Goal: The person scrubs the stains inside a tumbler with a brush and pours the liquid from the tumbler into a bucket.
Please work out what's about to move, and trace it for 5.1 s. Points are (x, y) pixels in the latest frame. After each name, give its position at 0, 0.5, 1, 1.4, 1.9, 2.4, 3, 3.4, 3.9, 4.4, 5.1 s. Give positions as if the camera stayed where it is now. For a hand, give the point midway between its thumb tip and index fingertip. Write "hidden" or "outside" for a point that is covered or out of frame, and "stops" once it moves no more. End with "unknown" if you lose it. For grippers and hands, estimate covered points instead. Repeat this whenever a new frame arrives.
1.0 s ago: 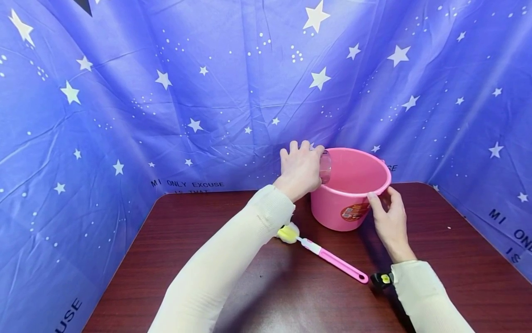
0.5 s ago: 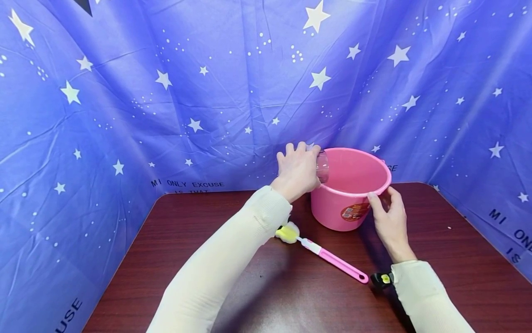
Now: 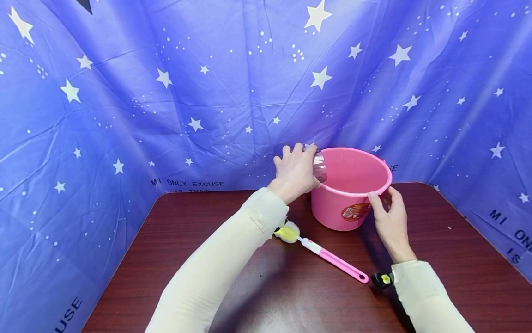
gray glass tumbler: (313, 166) (309, 166) (306, 167) (305, 168) (303, 170) (299, 175) (292, 181) (287, 186) (282, 190) (274, 195) (264, 201)
left hand: (326, 166) (323, 166) (319, 165) (318, 166) (314, 167) (310, 172) (304, 181) (299, 185) (292, 190) (283, 194) (273, 199)

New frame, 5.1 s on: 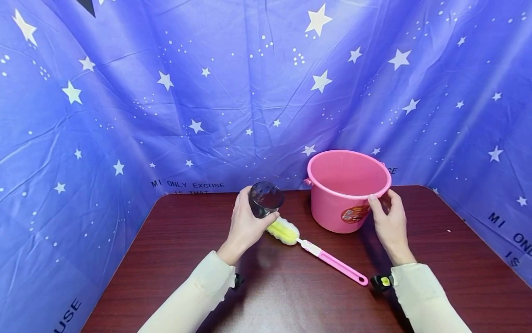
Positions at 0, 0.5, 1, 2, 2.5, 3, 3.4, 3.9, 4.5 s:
gray glass tumbler: (264, 203) (260, 208) (255, 213) (243, 221) (237, 224) (232, 226) (229, 229) (225, 231) (224, 232)
left hand: (273, 201) (268, 206) (263, 211) (251, 220) (244, 222) (239, 225) (236, 227) (233, 229) (230, 230)

